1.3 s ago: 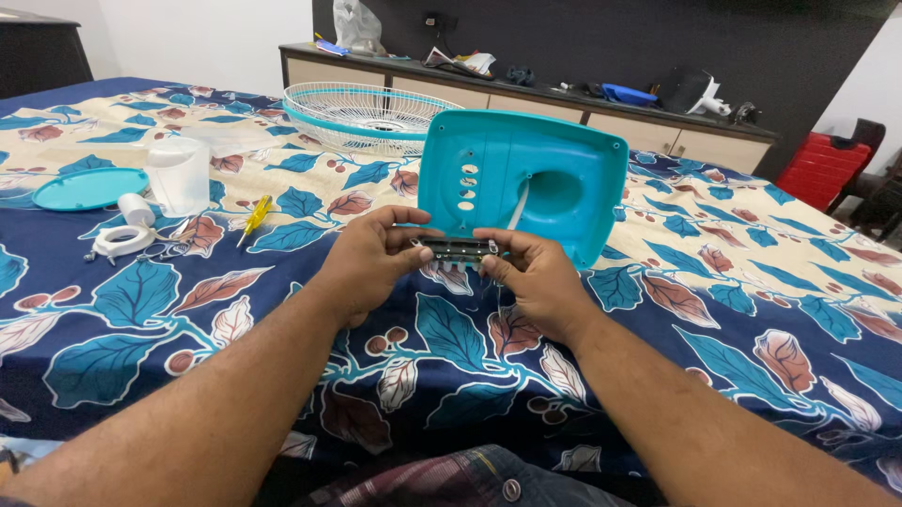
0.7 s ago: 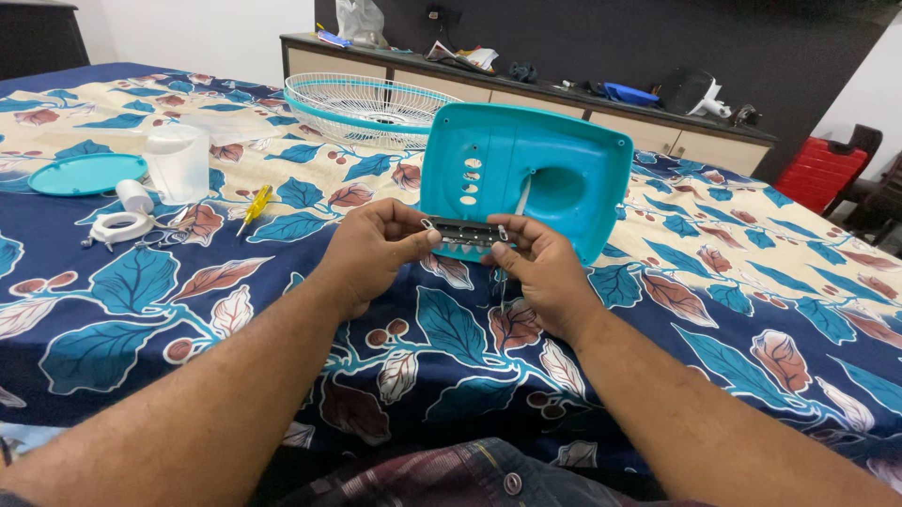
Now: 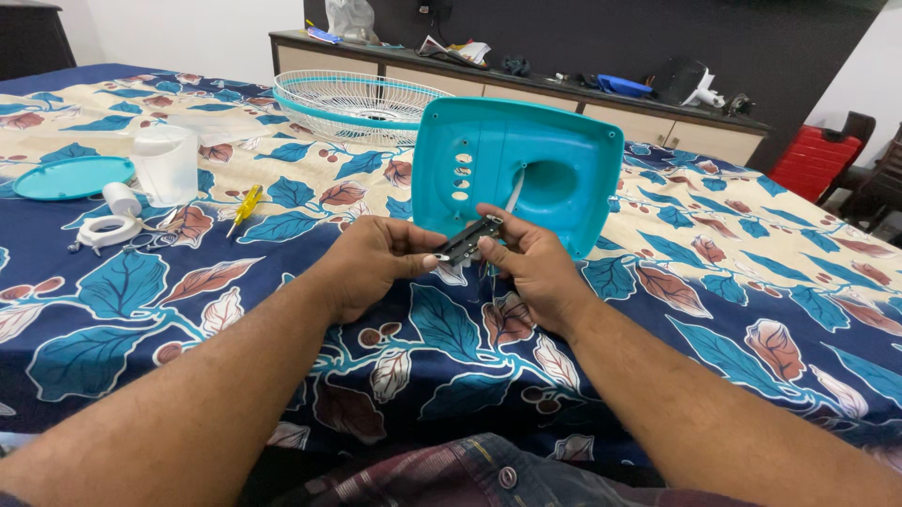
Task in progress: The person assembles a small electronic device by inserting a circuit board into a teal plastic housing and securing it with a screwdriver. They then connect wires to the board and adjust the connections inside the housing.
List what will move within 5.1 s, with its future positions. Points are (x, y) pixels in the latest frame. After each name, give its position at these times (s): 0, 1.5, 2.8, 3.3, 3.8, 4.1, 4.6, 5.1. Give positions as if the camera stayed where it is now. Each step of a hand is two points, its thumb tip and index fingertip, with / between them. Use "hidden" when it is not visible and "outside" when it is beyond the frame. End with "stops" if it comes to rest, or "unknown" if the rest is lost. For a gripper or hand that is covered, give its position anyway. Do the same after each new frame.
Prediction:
black push-button switch board with white buttons: (468, 242) (470, 254) (468, 254) (470, 260) (462, 248) (455, 242) (456, 242) (446, 242)
left hand: (434, 265)/(445, 248) (446, 269)/(440, 267) (442, 273)/(447, 266) (439, 288)/(441, 280) (443, 263)/(447, 246) (434, 253)/(440, 237) (434, 250)/(440, 231) (423, 239)/(431, 222)
right hand: (483, 243)/(475, 213) (479, 266)/(473, 237) (481, 262)/(479, 229) (478, 268)/(477, 234) (474, 264)/(483, 242) (499, 259)/(477, 234) (490, 255)/(476, 233) (485, 262)/(468, 238)

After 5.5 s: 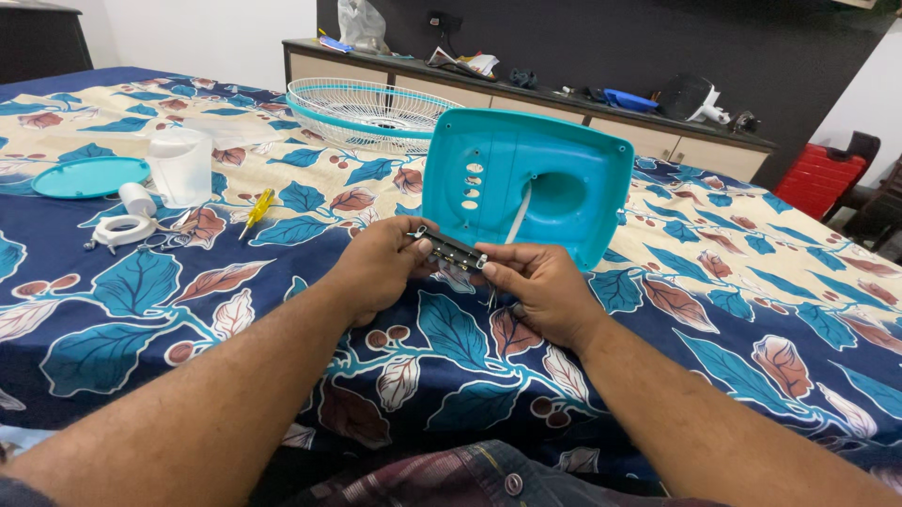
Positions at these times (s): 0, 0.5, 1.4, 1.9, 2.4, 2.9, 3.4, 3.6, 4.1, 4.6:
black push-button switch board with white buttons: (451, 251) (450, 252) (449, 256) (458, 246) (469, 251) (450, 266) (452, 276) (451, 278) (449, 277) (466, 258)
left hand: (430, 243)/(439, 234) (431, 243)/(441, 238) (430, 244)/(441, 242) (433, 243)/(434, 233) (447, 254)/(452, 234) (464, 291)/(457, 265) (464, 302)/(454, 276) (464, 301)/(458, 272) (462, 295)/(454, 274) (454, 271)/(448, 261)
right hand: (487, 270)/(474, 251) (489, 269)/(476, 254) (485, 273)/(476, 265) (494, 263)/(483, 239) (489, 263)/(487, 243) (474, 274)/(466, 258) (474, 277)/(467, 267) (472, 280)/(466, 270) (470, 276)/(466, 268) (485, 258)/(474, 233)

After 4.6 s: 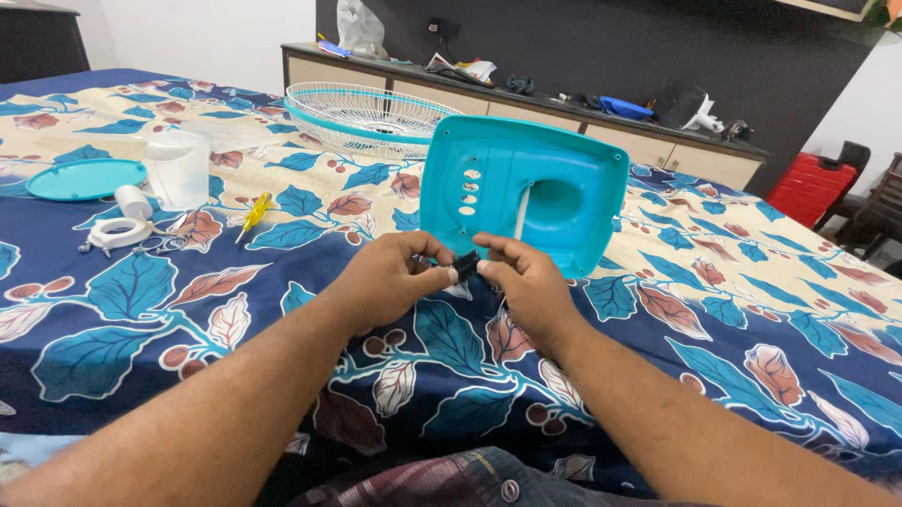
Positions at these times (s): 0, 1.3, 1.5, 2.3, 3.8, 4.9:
black push-button switch board with white buttons: (462, 266) (468, 274) (469, 273) (451, 278) (450, 262) (443, 248)
left hand: (450, 280)/(444, 269) (444, 273)/(448, 280) (444, 269)/(448, 279) (415, 265)/(414, 259) (411, 246)/(418, 240) (414, 223)/(416, 223)
right hand: (481, 267)/(471, 241) (476, 281)/(482, 264) (476, 279)/(480, 260) (465, 292)/(469, 270) (478, 274)/(477, 255) (468, 277)/(478, 279)

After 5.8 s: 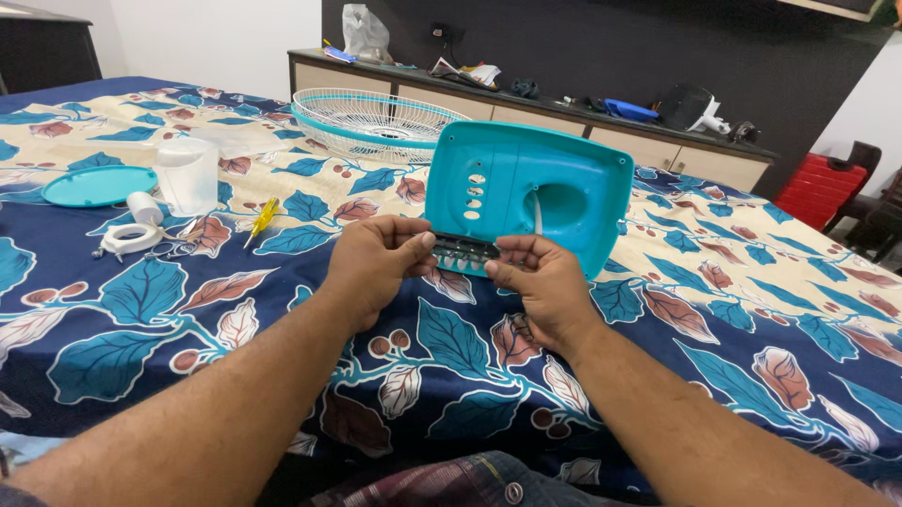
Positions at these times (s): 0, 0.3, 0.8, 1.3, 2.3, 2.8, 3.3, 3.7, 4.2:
black push-button switch board with white buttons: (462, 252) (463, 254) (464, 253) (464, 254) (463, 252) (470, 258) (460, 267) (456, 250) (372, 246)
left hand: (430, 239)/(431, 231) (432, 247)/(432, 231) (429, 247)/(432, 234) (432, 248)/(431, 233) (431, 245)/(429, 237) (444, 262)/(445, 235) (445, 272)/(454, 257) (443, 260)/(441, 243) (275, 222)/(265, 219)
right hand: (491, 265)/(496, 243) (499, 261)/(498, 245) (509, 254)/(497, 249) (502, 258)/(500, 247) (506, 253)/(499, 247) (505, 245)/(490, 269) (491, 259)/(491, 226) (434, 295)/(463, 258) (379, 276)/(386, 245)

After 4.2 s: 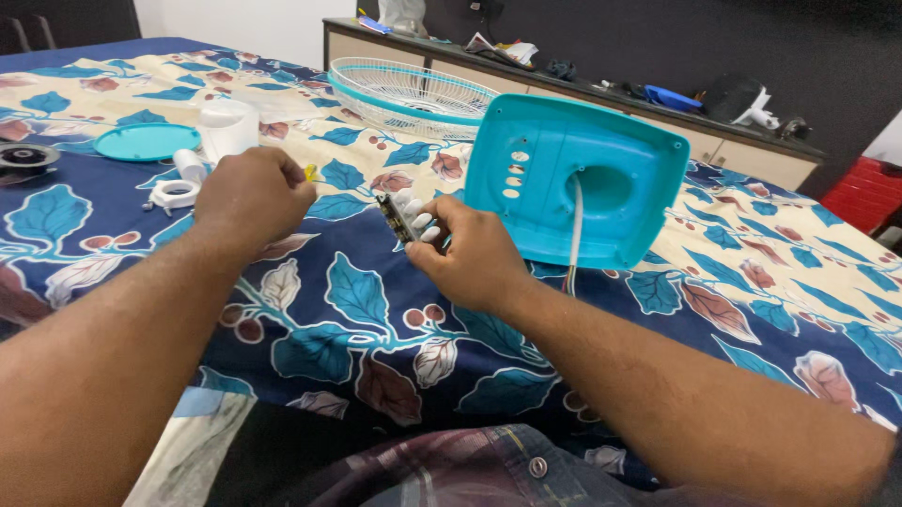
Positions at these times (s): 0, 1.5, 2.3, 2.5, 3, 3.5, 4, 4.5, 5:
black push-button switch board with white buttons: (407, 218) (327, 221) (328, 222) (330, 223) (328, 224) (329, 221) stops
left hand: (309, 189)/(299, 184) (150, 210)/(151, 205) (212, 213)/(219, 197) (181, 200)/(190, 190) (219, 215)/(224, 203) (211, 203)/(215, 198) (221, 195)/(228, 191) (218, 197)/(240, 197) (223, 206)/(243, 212)
right hand: (413, 249)/(421, 218) (338, 249)/(353, 224) (343, 249)/(358, 228) (343, 248)/(358, 227) (344, 249)/(358, 230) (345, 246)/(361, 229) (353, 239)/(365, 224) stops

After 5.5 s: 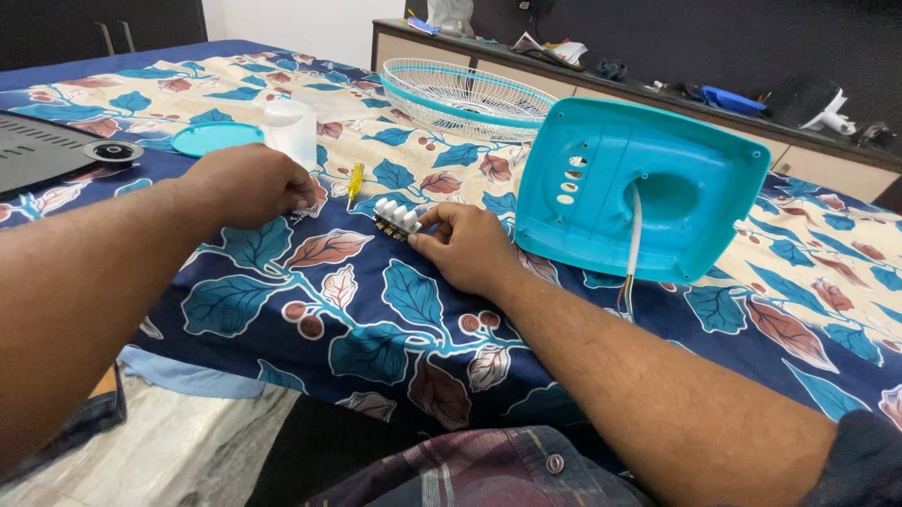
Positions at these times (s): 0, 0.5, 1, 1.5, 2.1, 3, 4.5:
black push-button switch board with white buttons: (396, 220) (395, 221) (426, 188) (534, 187) (539, 233) (546, 222) (586, 182)
left hand: (299, 203)/(310, 204) (314, 209)/(314, 204) (394, 139)/(400, 157) (517, 176)/(525, 187) (551, 220)/(554, 231) (548, 237)/(529, 185) (584, 195)/(566, 184)
right hand: (412, 242)/(426, 227) (413, 245)/(425, 230) (427, 218)/(447, 217) (532, 222)/(552, 216) (552, 237)/(559, 212) (591, 227)/(578, 231) (577, 219)/(568, 230)

